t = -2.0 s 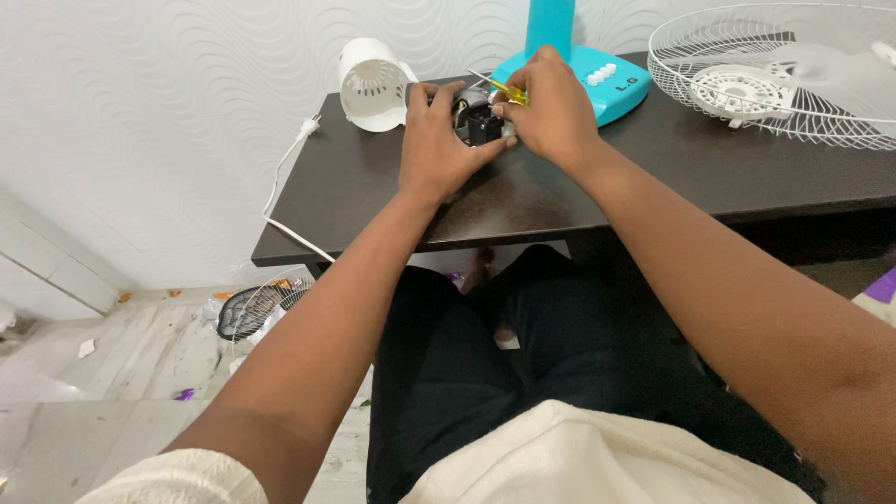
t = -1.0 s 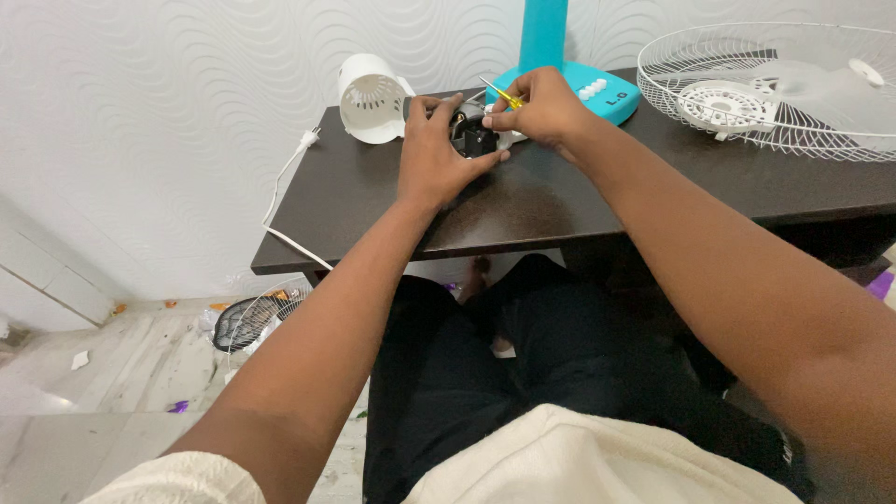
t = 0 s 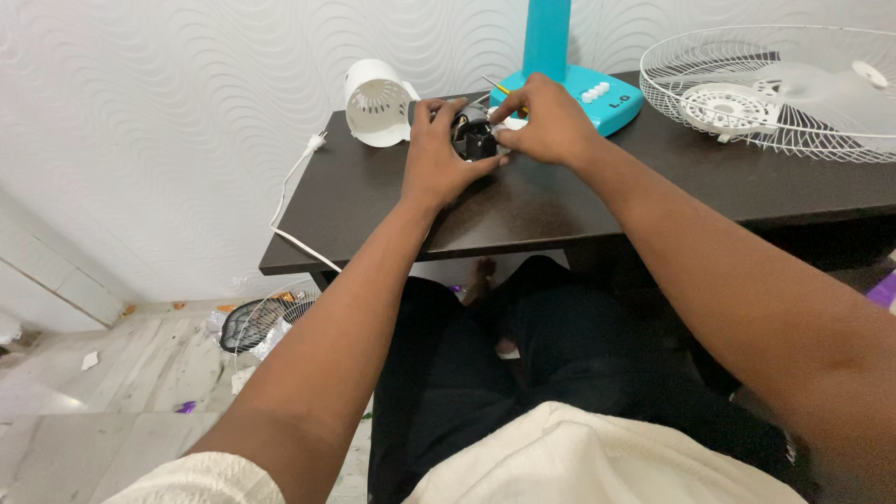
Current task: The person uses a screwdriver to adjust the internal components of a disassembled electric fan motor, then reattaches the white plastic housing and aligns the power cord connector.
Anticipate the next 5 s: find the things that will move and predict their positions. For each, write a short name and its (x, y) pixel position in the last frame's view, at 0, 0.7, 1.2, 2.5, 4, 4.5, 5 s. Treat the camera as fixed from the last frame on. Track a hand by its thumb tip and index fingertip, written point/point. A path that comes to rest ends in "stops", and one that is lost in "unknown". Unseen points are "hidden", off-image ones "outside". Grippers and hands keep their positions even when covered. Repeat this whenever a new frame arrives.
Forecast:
yellow-handled screwdriver: (508, 94) (501, 90) (501, 89) (515, 114) (513, 110) stops
left hand: (503, 163)/(462, 103) (501, 165)/(463, 102) (501, 163)/(465, 100) (501, 164)/(462, 101) (494, 149)/(443, 100) stops
right hand: (502, 139)/(495, 120) (493, 137)/(494, 120) (491, 132)/(493, 119) (492, 129)/(493, 125) (510, 118)/(507, 103) (504, 122)/(504, 106) (505, 126)/(520, 99)

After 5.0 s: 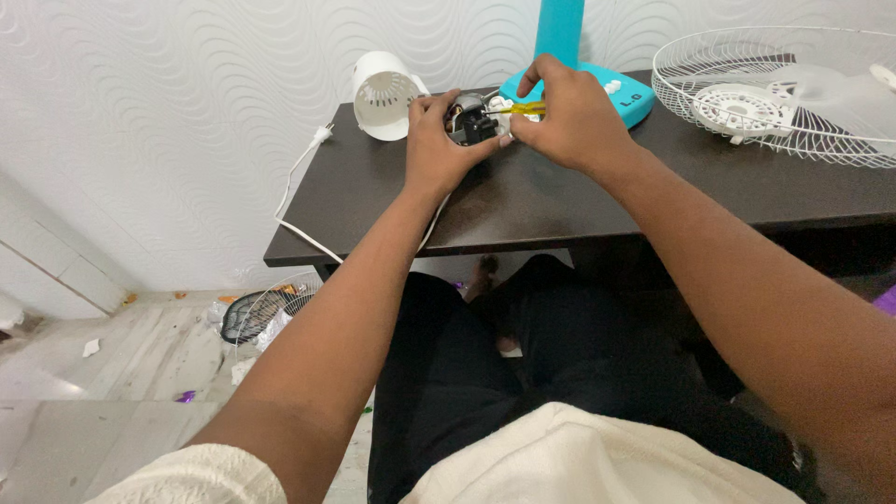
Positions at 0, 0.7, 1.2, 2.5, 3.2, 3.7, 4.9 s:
yellow-handled screwdriver: (518, 108) (519, 110) (521, 113) (518, 130) (510, 127) (516, 129) (526, 131)
left hand: (503, 143)/(457, 94) (503, 140)/(451, 93) (503, 147)/(457, 93) (495, 148)/(453, 94) (498, 150)/(455, 93) (498, 154)/(460, 94) (505, 123)/(509, 136)
right hand: (515, 122)/(531, 94) (517, 121)/(531, 108) (514, 111)/(534, 110) (519, 143)/(535, 119) (512, 130)/(524, 131) (519, 125)/(541, 141) (530, 131)/(540, 131)

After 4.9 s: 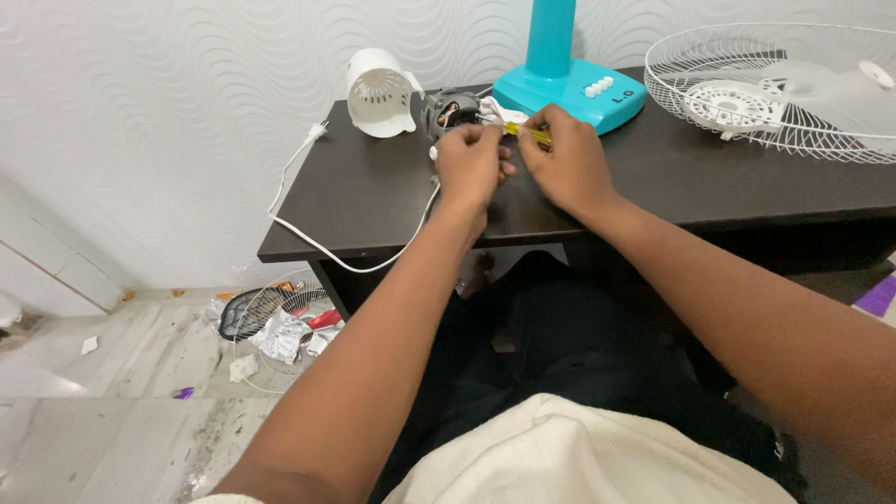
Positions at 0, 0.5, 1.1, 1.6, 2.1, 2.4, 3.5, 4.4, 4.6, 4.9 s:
yellow-handled screwdriver: (517, 130) (515, 129) (519, 126) (515, 126) (518, 127) (520, 124) (512, 126) (524, 120) stops
left hand: (496, 122)/(500, 135) (507, 125)/(510, 134) (506, 118)/(520, 121) (504, 114)/(521, 118) (502, 99)/(512, 126) (504, 100)/(516, 124) (498, 115)/(518, 116) (519, 110)/(530, 109) (512, 108)/(520, 111) (477, 105)/(461, 88)
right hand: (521, 131)/(531, 130) (522, 124)/(538, 120) (541, 122)/(549, 124) (538, 123)/(546, 146) (535, 142)/(547, 111) (538, 134)/(545, 122) (530, 132)/(545, 134) (532, 130)/(545, 113) (543, 123)/(549, 114) (542, 126)/(547, 113)

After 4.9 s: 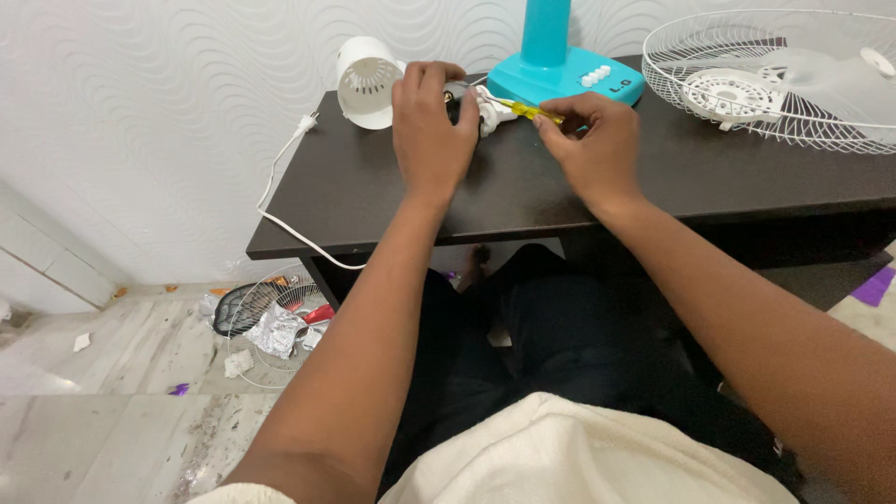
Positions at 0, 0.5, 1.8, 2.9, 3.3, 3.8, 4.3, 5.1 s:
yellow-handled screwdriver: (525, 109) (512, 113) (513, 116) (508, 119) (506, 125) (506, 122) (510, 119) (617, 78)
left hand: (474, 98)/(458, 80) (490, 135)/(442, 83) (492, 129)/(442, 78) (483, 125)/(446, 84) (486, 128)/(446, 87) (486, 144)/(448, 90) (487, 143)/(451, 91) (502, 106)/(452, 61)
right hand: (540, 119)/(545, 106) (527, 120)/(531, 111) (534, 111)/(533, 120) (515, 118)/(525, 139) (516, 116)/(530, 143) (500, 130)/(505, 121) (503, 125)/(505, 116) (614, 93)/(618, 94)

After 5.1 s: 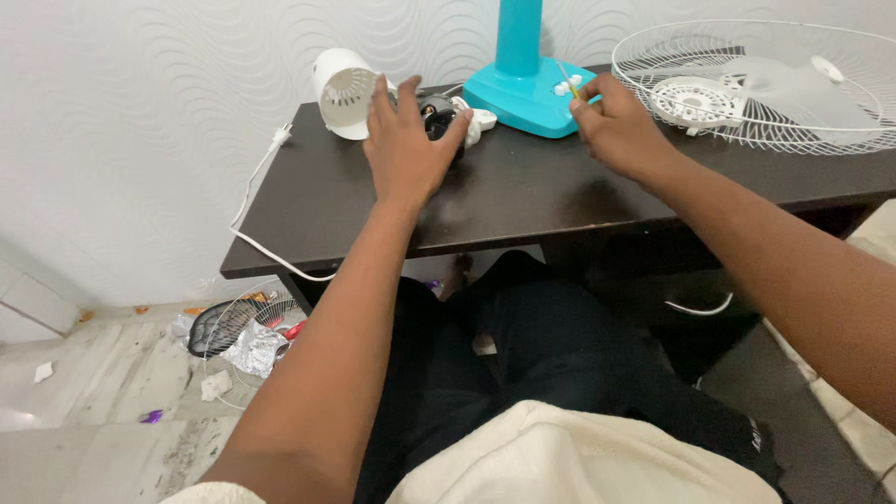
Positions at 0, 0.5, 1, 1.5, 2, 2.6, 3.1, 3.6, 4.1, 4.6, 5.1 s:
yellow-handled screwdriver: (575, 92) (742, 56) (697, 75) (691, 37) (553, 113) (534, 106) (478, 106) stops
left hand: (468, 121)/(417, 79) (628, 110)/(623, 80) (631, 127)/(622, 104) (617, 117)/(609, 101) (514, 123)/(521, 126) (477, 125)/(474, 115) (423, 119)/(401, 92) (421, 125)/(410, 102) stops
right hand: (573, 107)/(578, 107) (723, 77)/(733, 70) (681, 104)/(691, 86) (681, 51)/(692, 37) (523, 129)/(525, 126) (497, 129)/(497, 123) (454, 124)/(454, 116) (459, 130)/(459, 121) (454, 131)/(457, 120) (456, 130)/(462, 122) (455, 127)/(467, 124)

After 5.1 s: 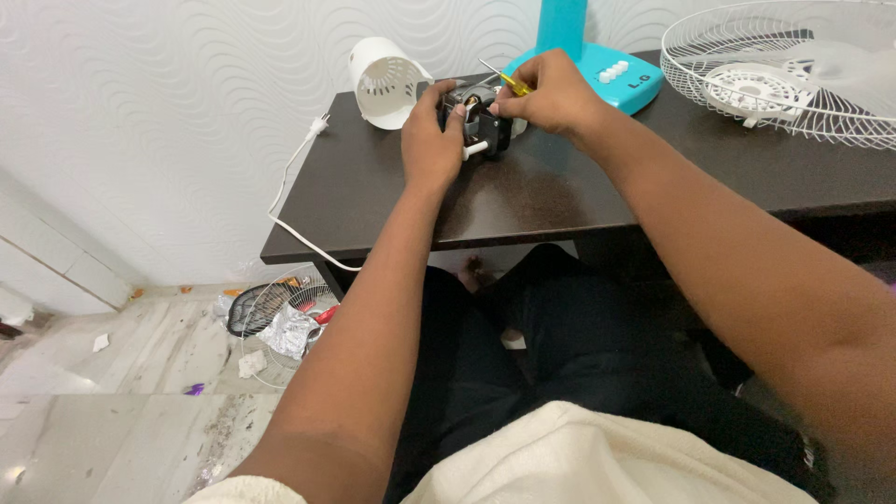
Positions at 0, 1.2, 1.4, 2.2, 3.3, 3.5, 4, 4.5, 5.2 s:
yellow-handled screwdriver: (512, 84) (544, 110) (541, 110) (539, 112) (531, 118) stops
left hand: (460, 108)/(452, 84) (512, 134)/(457, 74) (514, 133)/(457, 77) (515, 134)/(458, 79) (499, 129)/(453, 79) (492, 122)/(449, 80) (528, 121)/(538, 128) (521, 109)/(532, 120) (517, 107)/(531, 108)
right hand: (492, 109)/(505, 106) (536, 117)/(538, 102) (535, 118)/(537, 105) (532, 118)/(534, 105) (539, 126)/(549, 116) (540, 119)/(548, 125) (541, 106)/(562, 102) (550, 117)/(554, 112) (548, 111)/(558, 130)

